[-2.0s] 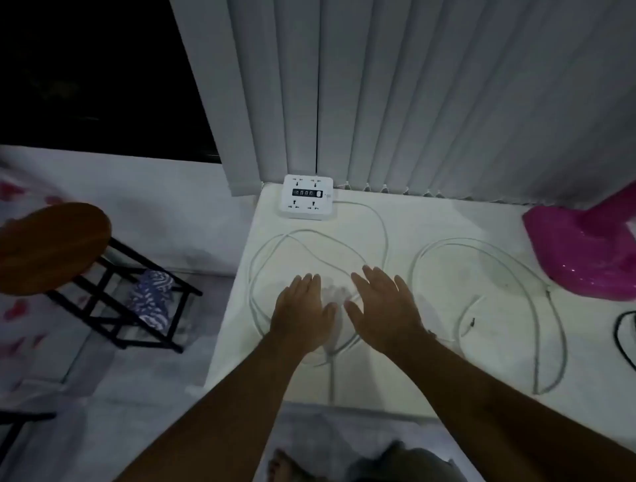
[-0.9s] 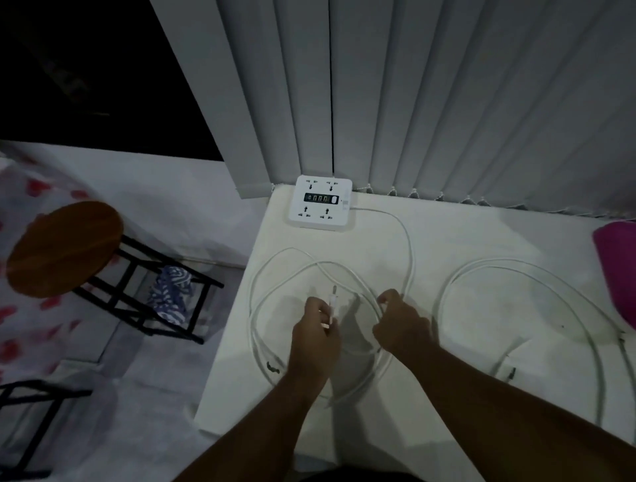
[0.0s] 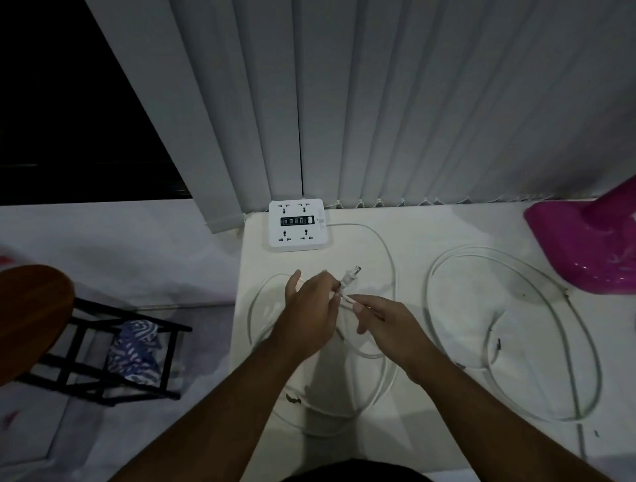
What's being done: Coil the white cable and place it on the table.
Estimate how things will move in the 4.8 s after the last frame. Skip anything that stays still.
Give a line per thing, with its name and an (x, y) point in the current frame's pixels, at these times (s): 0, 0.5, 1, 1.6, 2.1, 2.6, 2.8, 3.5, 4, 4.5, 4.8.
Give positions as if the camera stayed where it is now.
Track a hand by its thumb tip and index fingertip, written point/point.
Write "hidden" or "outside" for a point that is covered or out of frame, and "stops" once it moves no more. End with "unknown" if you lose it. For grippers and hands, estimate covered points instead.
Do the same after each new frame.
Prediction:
white power strip cable: (340, 318) (350, 320) (346, 319) (340, 316) (337, 313) (336, 312) (344, 314) (340, 314) (335, 313) (348, 299) (337, 298)
left hand: (333, 293)/(338, 290) (349, 300)/(350, 305) (333, 282)/(338, 303) (325, 288)/(331, 296) (316, 290)/(328, 300) (319, 285)/(335, 294) (318, 290)/(339, 303) (319, 288)/(333, 299) (314, 288)/(335, 292) (306, 309)/(332, 313) (325, 299)/(333, 303)
right hand: (358, 302)/(345, 300) (370, 295)/(361, 291) (357, 298)/(350, 276) (363, 294)/(371, 288) (366, 302)/(372, 302) (351, 288)/(339, 295) (358, 288)/(342, 288) (349, 292)/(345, 287) (349, 292)/(338, 306) (366, 273)/(361, 295) (349, 287)/(339, 294)

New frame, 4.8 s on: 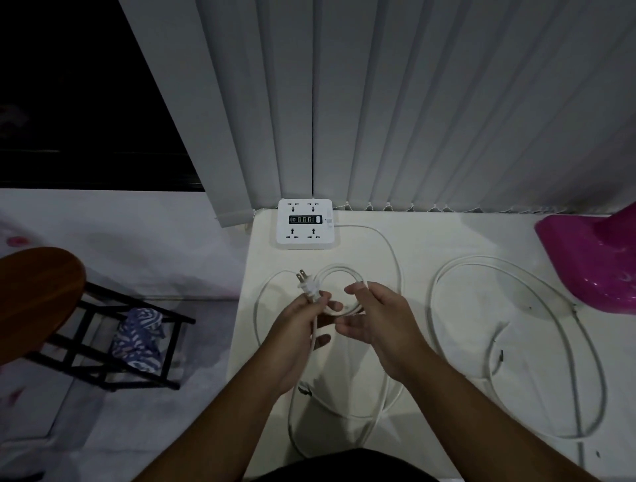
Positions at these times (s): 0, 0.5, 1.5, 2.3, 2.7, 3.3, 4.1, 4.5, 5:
white power strip cable: (340, 296) (332, 308) (329, 317) (327, 316) (324, 328) (322, 330) (322, 298) (313, 308) (327, 310)
left hand: (328, 296)/(336, 301) (316, 301)/(326, 280) (310, 301)/(320, 279) (313, 299)/(328, 290) (303, 299)/(314, 289) (310, 300)/(316, 292) (282, 305)/(321, 284) (272, 280)/(300, 290) (315, 302)/(328, 306)
right hand: (353, 286)/(342, 293) (340, 282)/(329, 294) (341, 285)/(334, 298) (344, 283)/(332, 298) (326, 300)/(320, 296) (329, 301)/(321, 300) (340, 289)/(330, 298) (331, 308)/(330, 304) (341, 293)/(332, 284)

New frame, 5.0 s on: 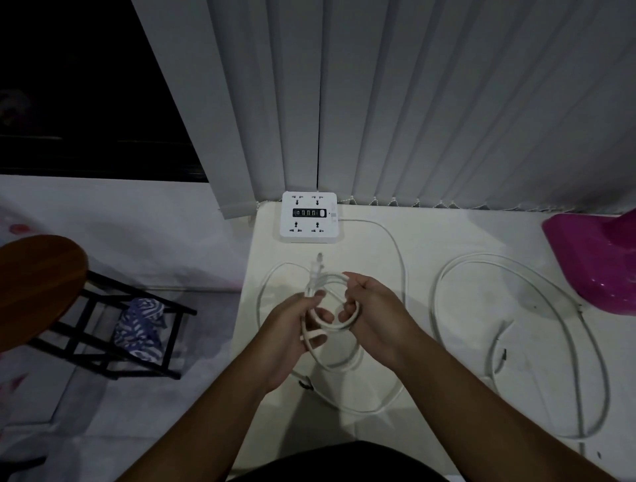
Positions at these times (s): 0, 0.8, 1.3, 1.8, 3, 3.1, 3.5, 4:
white power strip cable: (331, 305) (328, 323) (326, 314) (329, 318) (331, 321) (329, 323) (341, 304) (325, 313)
left hand: (319, 296)/(332, 300) (303, 307)/(315, 288) (308, 309)/(322, 302) (319, 310)/(322, 303) (311, 321)/(326, 307) (308, 316)/(323, 306) (296, 318)/(321, 304) (308, 314)/(311, 306)
right hand: (346, 288)/(336, 279) (325, 288)/(320, 287) (342, 293)/(337, 286) (338, 297)/(325, 295) (345, 325)/(338, 315) (340, 321)/(335, 312) (357, 302)/(358, 300) (335, 326)/(331, 323)

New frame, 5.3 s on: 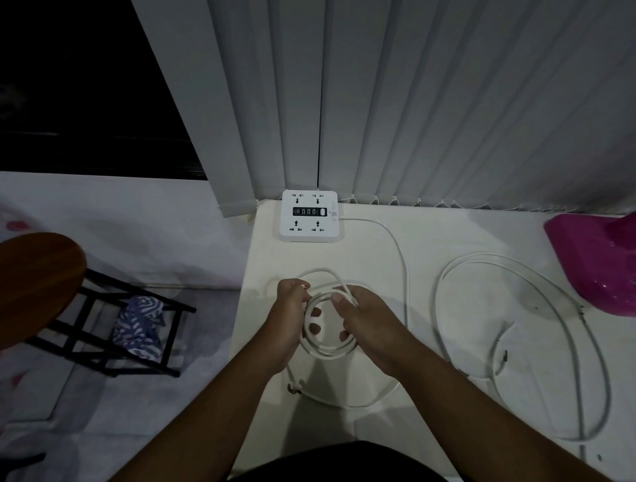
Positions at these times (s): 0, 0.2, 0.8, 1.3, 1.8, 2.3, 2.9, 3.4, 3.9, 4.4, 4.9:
white power strip cable: (329, 324) (328, 319) (328, 317) (334, 310) (332, 301) (329, 324) (320, 303) (311, 316) (317, 319) (326, 305) (324, 308)
left hand: (307, 289)/(313, 289) (310, 285)/(312, 274) (311, 301)/(324, 292) (315, 289)/(313, 291) (319, 290)/(323, 271) (305, 293)/(317, 261) (302, 301)/(311, 291) (294, 300)/(300, 289) (292, 304)/(302, 287) (313, 303)/(319, 304) (306, 300)/(309, 292)
right hand: (335, 292)/(327, 295) (342, 292)/(332, 303) (338, 297)/(327, 295) (350, 276)/(337, 286) (357, 272)/(345, 285) (326, 276)/(335, 251) (346, 273)/(341, 273) (334, 292)/(334, 262) (318, 298)/(324, 286) (338, 290)/(333, 285) (333, 296)/(323, 283)

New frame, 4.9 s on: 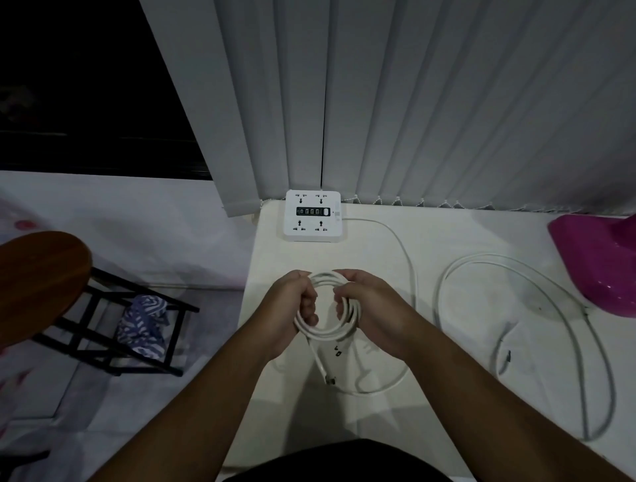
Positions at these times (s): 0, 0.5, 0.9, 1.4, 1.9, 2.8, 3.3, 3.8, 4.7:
white power strip cable: (327, 306) (328, 311) (346, 297) (343, 292) (332, 302) (337, 312) (339, 312) (332, 320) (390, 324)
left hand: (310, 298)/(313, 289) (309, 303)/(324, 296) (322, 299)/(321, 306) (335, 307)/(345, 321) (315, 300)/(325, 305) (324, 314)/(331, 311) (321, 308)/(337, 304) (314, 320)/(324, 310) (376, 321)/(381, 312)
right hand: (336, 294)/(327, 281) (342, 310)/(336, 299) (361, 295)/(356, 283) (355, 298)/(357, 288) (345, 319)/(339, 315) (353, 314)/(347, 314) (351, 313)/(343, 303) (343, 322)/(364, 306) (401, 326)/(394, 314)

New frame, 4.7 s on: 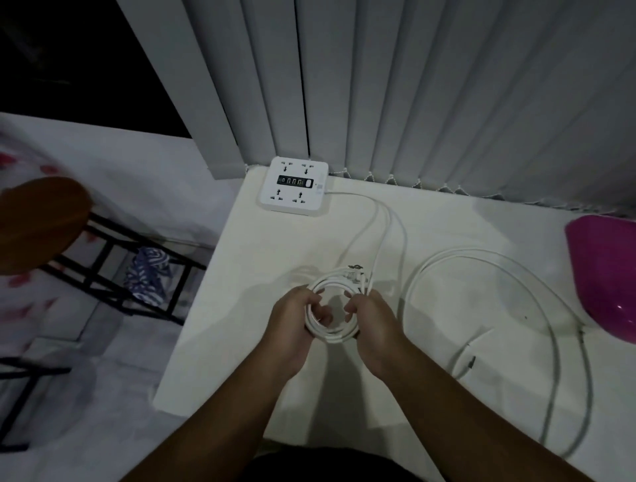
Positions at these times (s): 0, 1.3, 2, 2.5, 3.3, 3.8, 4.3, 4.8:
white power strip cable: (335, 307) (334, 271) (345, 254) (350, 235) (361, 225) (353, 217) (352, 207) (350, 206)
left hand: (318, 302)/(326, 293) (327, 259)/(331, 255) (333, 250)/(341, 245) (343, 245)/(356, 251) (351, 220)/(357, 219) (338, 214)/(346, 211) (350, 225)/(337, 202) (351, 222)/(337, 201)
right hand: (347, 311)/(345, 298) (345, 268)/(343, 253) (354, 248)/(349, 244) (362, 240)/(359, 244) (376, 236)/(368, 228) (367, 227)/(365, 226) (359, 225)/(379, 205) (357, 227)/(371, 208)

